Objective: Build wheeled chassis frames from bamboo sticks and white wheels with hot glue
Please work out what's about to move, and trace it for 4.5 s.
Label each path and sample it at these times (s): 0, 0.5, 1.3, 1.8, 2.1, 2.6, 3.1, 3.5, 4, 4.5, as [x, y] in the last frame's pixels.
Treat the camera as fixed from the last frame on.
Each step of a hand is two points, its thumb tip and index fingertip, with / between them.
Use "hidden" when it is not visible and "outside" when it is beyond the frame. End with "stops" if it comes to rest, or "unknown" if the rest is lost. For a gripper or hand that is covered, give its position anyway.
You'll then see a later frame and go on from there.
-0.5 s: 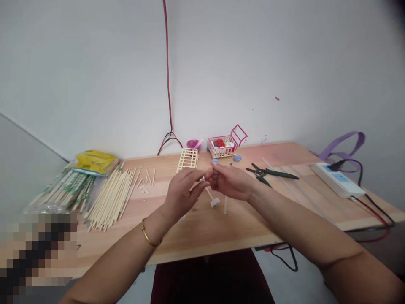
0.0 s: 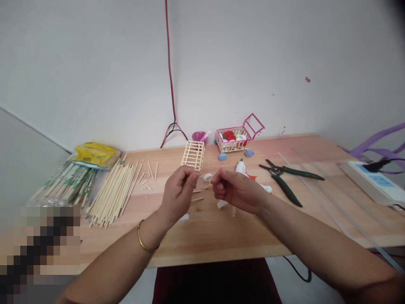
left hand: [197, 173]/[196, 182] [204, 188]/[197, 203] [201, 178]/[199, 192] [208, 182]/[210, 189] [205, 183]/[211, 189] [213, 187]/[215, 200] [206, 186]/[211, 170] [212, 193]/[216, 175] [213, 190]/[211, 173] [207, 183]/[209, 172]
right hand: [220, 167]/[215, 182] [222, 166]/[224, 186] [218, 181]/[206, 185] [228, 169]/[224, 184] [227, 177]/[224, 179] [216, 191]/[212, 187] [221, 191]/[218, 186] [216, 195]/[220, 196] [214, 207]/[218, 211] [225, 228]/[236, 228]

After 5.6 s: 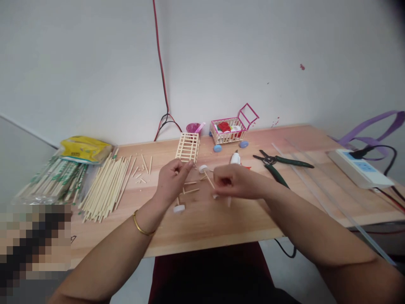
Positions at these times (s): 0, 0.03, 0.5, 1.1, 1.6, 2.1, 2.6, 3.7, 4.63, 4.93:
white hot glue gun: [237, 160] [237, 160] [237, 160] [237, 160] [237, 169] [245, 159] [242, 173] [239, 174] stops
left hand: [192, 163]/[183, 176] [192, 163]/[181, 177] [200, 173]/[202, 171] [203, 179]/[202, 180] [200, 183]/[199, 186] [200, 181]/[203, 181] [202, 182]/[200, 186] stops
right hand: [213, 191]/[224, 188] [212, 179]/[222, 179] [216, 169]/[217, 171] [216, 173]/[214, 171] [241, 178]/[243, 169] [245, 171]/[243, 169] [238, 182]/[232, 179] [234, 188]/[231, 185] stops

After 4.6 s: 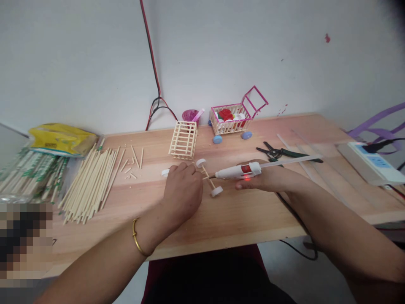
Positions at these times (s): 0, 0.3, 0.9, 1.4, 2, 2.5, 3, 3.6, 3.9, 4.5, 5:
white hot glue gun: [242, 171] [241, 171] [242, 170] [245, 164] [242, 164] stops
left hand: [199, 180]/[198, 184] [199, 179]/[197, 184] [202, 180]/[200, 184] [203, 180]/[201, 183] [205, 180]/[200, 183] [206, 180]/[201, 185] [205, 180]/[202, 184] [185, 169]/[185, 172] [195, 177]/[192, 179] [203, 181]/[199, 184] [203, 181]/[200, 185]
right hand: [234, 188]/[231, 180] [234, 187]/[232, 181] [235, 187]/[231, 180] [235, 181]/[234, 173] [245, 175]/[240, 156] [228, 191]/[224, 179] [222, 197]/[213, 190] stops

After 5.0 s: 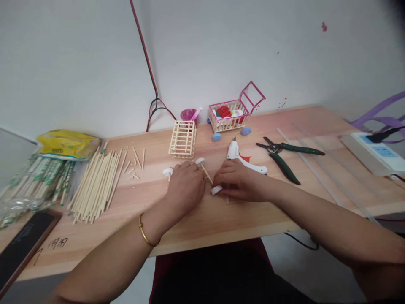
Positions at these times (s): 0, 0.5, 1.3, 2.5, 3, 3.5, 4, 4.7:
left hand: [203, 178]/[201, 183] [192, 165]/[195, 165] [189, 172]/[190, 174] [201, 179]/[202, 181] [202, 179]/[203, 182] [180, 153]/[172, 169] [154, 141]/[151, 162] [155, 140]/[154, 162]
right hand: [220, 193]/[215, 190] [220, 192]/[216, 187] [220, 192]/[216, 186] [221, 196]/[215, 190] [221, 198]/[215, 191] [267, 132]/[262, 135] [260, 133]/[264, 151] [254, 139]/[259, 154]

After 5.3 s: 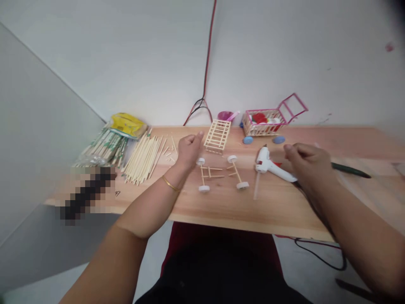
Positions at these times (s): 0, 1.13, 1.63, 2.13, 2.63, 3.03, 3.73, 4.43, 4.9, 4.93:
unpainted bamboo basket frame: [217, 136] [217, 136] [217, 136] [220, 139] [208, 132] [205, 133] [208, 130] stops
left hand: [204, 132]/[195, 149] [207, 139]/[204, 139] [213, 143]/[210, 143] [212, 147]/[208, 144] [201, 143]/[197, 139] [199, 144]/[194, 139] [198, 134]/[192, 132] [220, 150]/[216, 152] [219, 162]/[220, 164] [219, 163]/[219, 165]
right hand: [284, 148]/[287, 161] [279, 150]/[286, 163] [278, 149]/[285, 163] [277, 150]/[284, 164] [275, 152]/[282, 164] [273, 153]/[281, 165] [274, 153]/[279, 165] [277, 150]/[277, 155] [257, 162]/[256, 164] [254, 162]/[253, 164]

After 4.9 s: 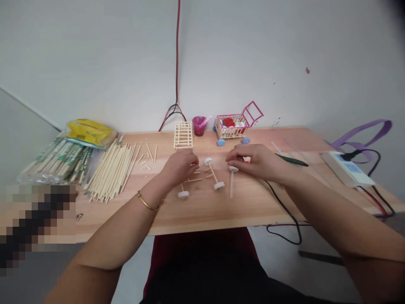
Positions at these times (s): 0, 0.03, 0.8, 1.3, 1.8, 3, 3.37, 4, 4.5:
white hot glue gun: [237, 165] [237, 165] [238, 163] [245, 153] [240, 156] [233, 163] stops
two-wheel axle with long crossbars: [182, 185] [182, 185] [183, 188] [182, 186] [184, 177] [190, 176] stops
left hand: [197, 166]/[197, 168] [196, 167]/[197, 169] [194, 170]/[191, 174] [192, 167]/[192, 171] [191, 166]/[193, 167] [194, 165]/[197, 167] stops
right hand: [228, 163]/[228, 165] [226, 163]/[226, 165] [245, 170]/[246, 163] [251, 162]/[250, 158] [228, 169]/[226, 169] [224, 173]/[224, 173] stops

